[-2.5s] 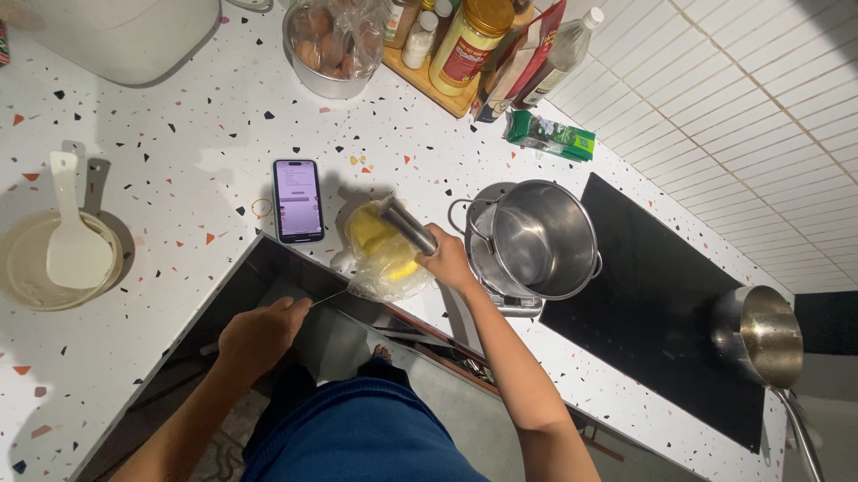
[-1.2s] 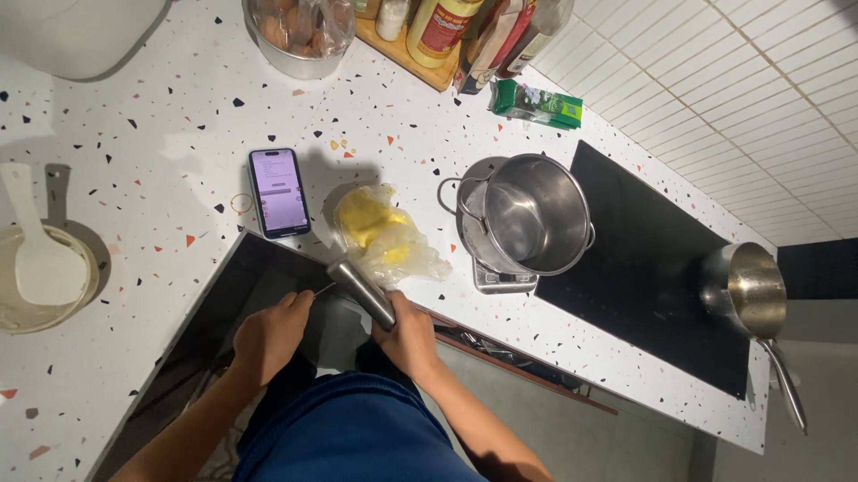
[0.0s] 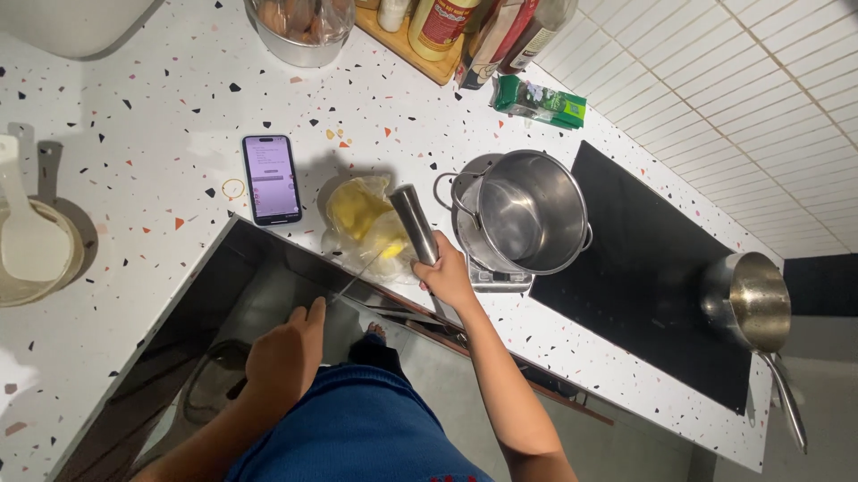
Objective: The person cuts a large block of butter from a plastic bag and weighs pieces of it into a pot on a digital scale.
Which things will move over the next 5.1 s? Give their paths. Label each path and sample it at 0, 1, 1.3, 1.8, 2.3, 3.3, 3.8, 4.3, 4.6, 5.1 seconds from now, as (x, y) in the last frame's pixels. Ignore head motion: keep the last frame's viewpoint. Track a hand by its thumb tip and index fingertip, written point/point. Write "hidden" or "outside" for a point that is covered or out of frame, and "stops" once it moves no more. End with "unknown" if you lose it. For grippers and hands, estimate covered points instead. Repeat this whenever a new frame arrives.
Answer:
stainless steel pestle: (418, 230) (415, 204) (444, 236) (418, 272) (415, 285) (414, 297) (397, 204) (408, 227) (422, 264) (398, 279)
black-handled knife: (343, 291) (387, 307) (382, 308) (384, 309) (391, 314) (397, 309) (395, 312) (384, 310) stops
left hand: (310, 334)/(311, 298) (392, 369)/(371, 332) (390, 370)/(366, 331) (387, 366)/(369, 333) (404, 366)/(382, 335) (407, 363)/(410, 375) (409, 362)/(414, 371) (399, 359)/(396, 363) (400, 356)/(403, 370) (401, 354)/(403, 368)
right hand: (414, 263)/(419, 245) (408, 234)/(413, 229) (438, 260)/(446, 243) (437, 289)/(436, 268) (432, 304)/(429, 279) (439, 313)/(430, 289) (399, 239)/(405, 219) (412, 259)/(411, 240) (441, 279)/(437, 262) (425, 286)/(422, 275)

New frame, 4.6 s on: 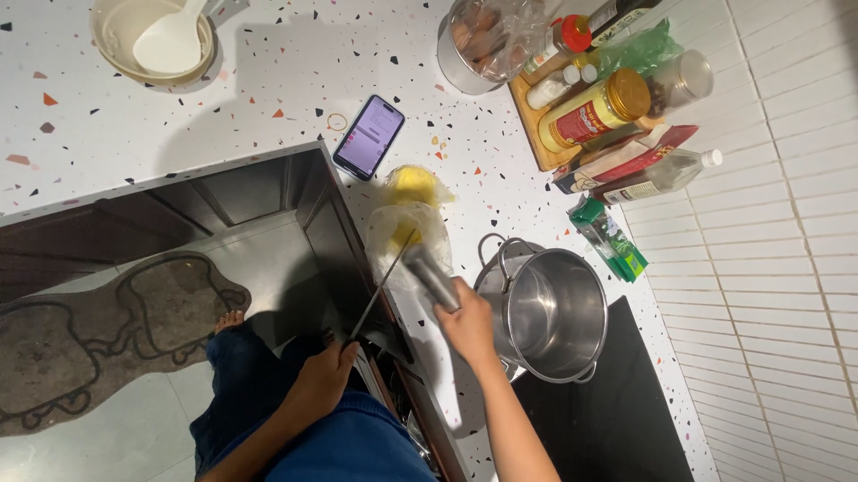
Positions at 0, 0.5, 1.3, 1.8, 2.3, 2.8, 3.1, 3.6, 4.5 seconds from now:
stainless steel pestle: (433, 280) (404, 279) (419, 285) (412, 281) (425, 274) (401, 276) (419, 265) (403, 267) (406, 246)
black-handled knife: (371, 300) (368, 305) (373, 309) (369, 310) (365, 310) (358, 307) stops
left hand: (356, 345)/(346, 364) (358, 345)/(347, 362) (364, 355)/(349, 363) (361, 355)/(350, 361) (359, 351)/(348, 356) (354, 340)/(343, 345) (352, 339)/(338, 344) (351, 329)/(341, 336) (348, 335)/(335, 343)
right hand: (439, 304)/(446, 287) (422, 301)/(426, 290) (427, 307)/(433, 290) (426, 305)/(431, 293) (435, 296)/(444, 283) (417, 300)/(425, 290) (424, 292)/(436, 273) (423, 294)/(426, 279) (427, 275)/(428, 270)

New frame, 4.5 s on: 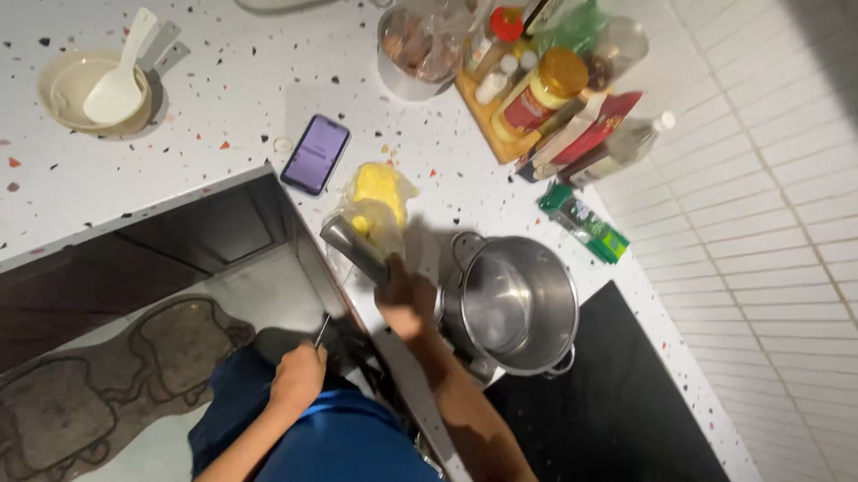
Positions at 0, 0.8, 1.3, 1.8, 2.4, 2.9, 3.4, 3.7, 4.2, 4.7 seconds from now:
stainless steel pestle: (359, 253) (373, 272) (393, 292) (441, 236) (406, 217) (392, 211) (391, 215) (387, 228) (388, 233) (394, 236)
black-handled knife: (326, 321) (329, 320) (337, 307) (331, 300) (344, 291) (345, 294) stops
left hand: (321, 350)/(312, 360) (323, 344)/(312, 350) (330, 341)/(317, 338) (305, 362)/(315, 305) (316, 357)/(325, 310) (328, 353)/(328, 315) (333, 351)/(329, 314) (334, 355)/(332, 315) (330, 354)/(329, 316) (335, 346)/(334, 320)
right hand: (384, 278)/(385, 273) (390, 300)/(395, 287) (387, 324)/(394, 313) (438, 275)/(453, 246) (404, 219)/(425, 204) (384, 189)/(390, 194) (385, 197)/(389, 205) (375, 215)/(379, 219) (376, 224)/(381, 228) (376, 240)/(384, 237)

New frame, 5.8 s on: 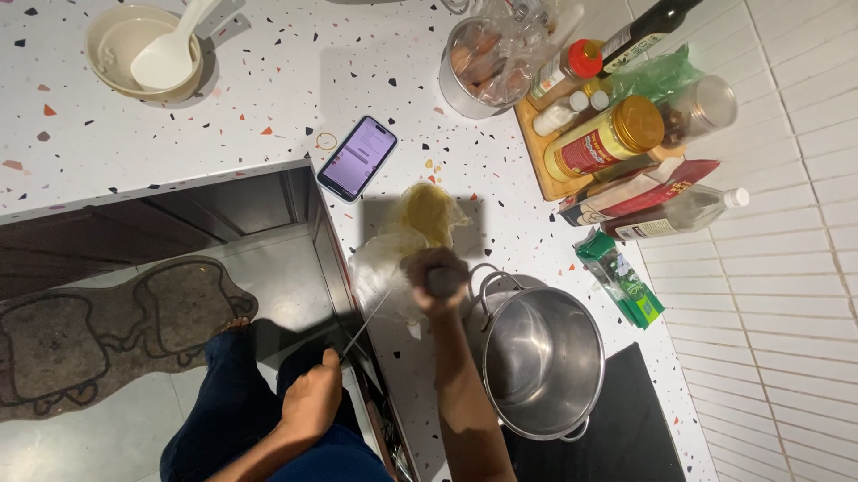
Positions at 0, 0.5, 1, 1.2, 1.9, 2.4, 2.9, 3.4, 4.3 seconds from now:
stainless steel pestle: (430, 274) (423, 268) (434, 265) (409, 283) (431, 367) (413, 377) (407, 314) (452, 237) (424, 200)
black-handled knife: (362, 327) (353, 332) (354, 330) (350, 337) (344, 337) (314, 308) (334, 239) (327, 226) (319, 215)
clear plastic bag of butter: (412, 241) (412, 241) (412, 241) (412, 241) (403, 250) (407, 247) (406, 213) (410, 211) (399, 193)
left hand: (326, 377)/(326, 363) (322, 382)/(322, 363) (324, 375)/(325, 358) (321, 377)/(322, 359) (324, 376)/(315, 377) (296, 350)/(288, 350) (301, 275)/(294, 268) (297, 247)/(290, 236) (296, 232)/(284, 235)
right hand: (438, 265)/(428, 271) (411, 258)/(412, 263) (414, 251)/(421, 255) (395, 269)/(399, 276) (419, 334)/(421, 341) (414, 321)/(444, 304) (407, 284)/(431, 266) (450, 240)/(472, 220) (393, 234)/(431, 240)

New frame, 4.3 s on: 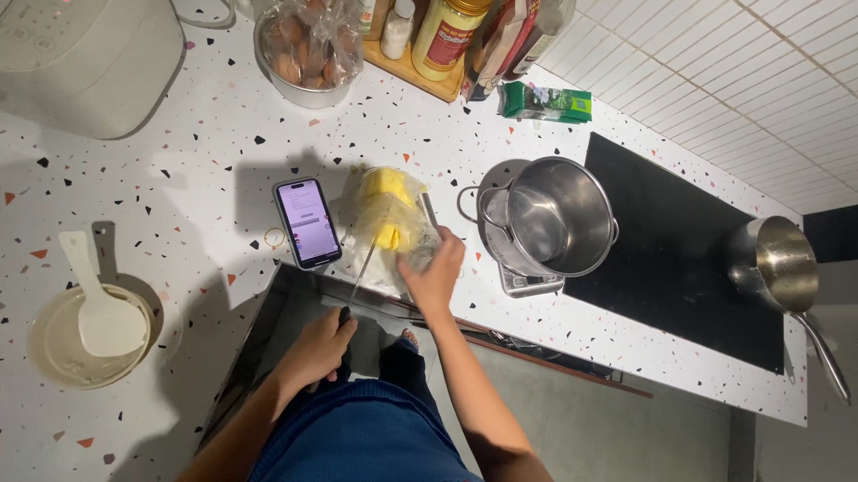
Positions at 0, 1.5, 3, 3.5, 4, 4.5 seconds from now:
stainless steel pestle: (430, 224) (480, 214) stops
black-handled knife: (354, 295) (363, 269) (366, 272) (369, 278) (371, 289) (376, 296)
clear plastic bag of butter: (387, 222) (390, 229) (399, 229) (406, 238) (416, 239) (423, 244)
small chunk of butter: hidden hidden hidden (434, 300) (484, 282) (484, 283)
left hand: (356, 323)/(347, 330) (374, 281)/(354, 261) (373, 289)/(361, 287) (376, 290)/(363, 288) (383, 314)/(365, 304) (384, 317)/(366, 306)
right hand: (412, 252)/(442, 231) (405, 256)/(439, 216) (395, 251)/(413, 241) (447, 305)/(437, 293) (493, 287)/(482, 273) (494, 286)/(495, 255)

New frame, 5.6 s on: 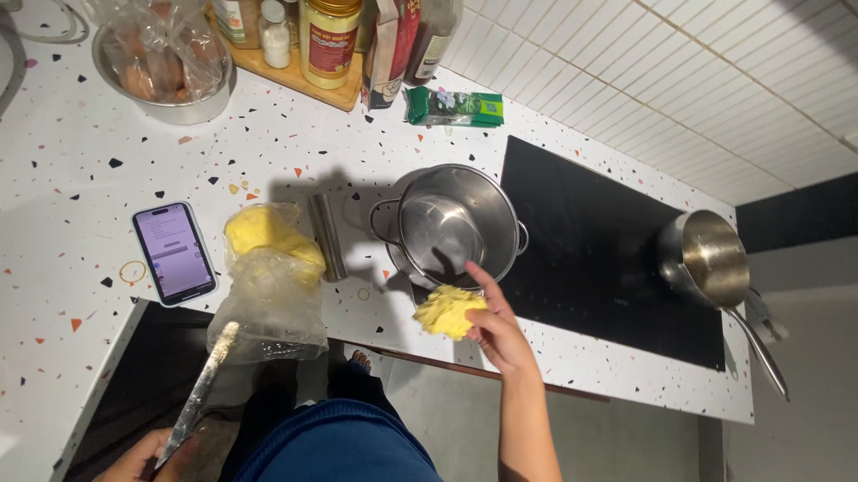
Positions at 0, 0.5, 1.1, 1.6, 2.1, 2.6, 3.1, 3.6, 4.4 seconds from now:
black-handled knife: (197, 395) (67, 392) (178, 338) (202, 348) (208, 349) (222, 338) (252, 369) (212, 409) (138, 376)
clear plastic bag of butter: (271, 274) (271, 274) (271, 274) (271, 274) (271, 274) (271, 274) (271, 274) (266, 292) (261, 268)
small chunk of butter: (449, 312) (499, 277) (503, 257) (439, 227) (433, 244) stops
left hand: (191, 440)/(185, 430) (125, 425)/(124, 426) (188, 377)/(183, 375) (217, 387)/(214, 382) (223, 390)/(221, 386) (238, 381)/(235, 373) (245, 416)/(237, 401) (208, 428)/(206, 419) (203, 331)/(217, 313)
right hand: (467, 316)/(464, 268) (522, 281)/(521, 238) (523, 262)/(527, 222) (441, 221)/(448, 180) (441, 217)/(452, 183) (535, 266)/(558, 211) (451, 330)/(447, 273) (308, 349)/(311, 304) (307, 276)/(307, 250)

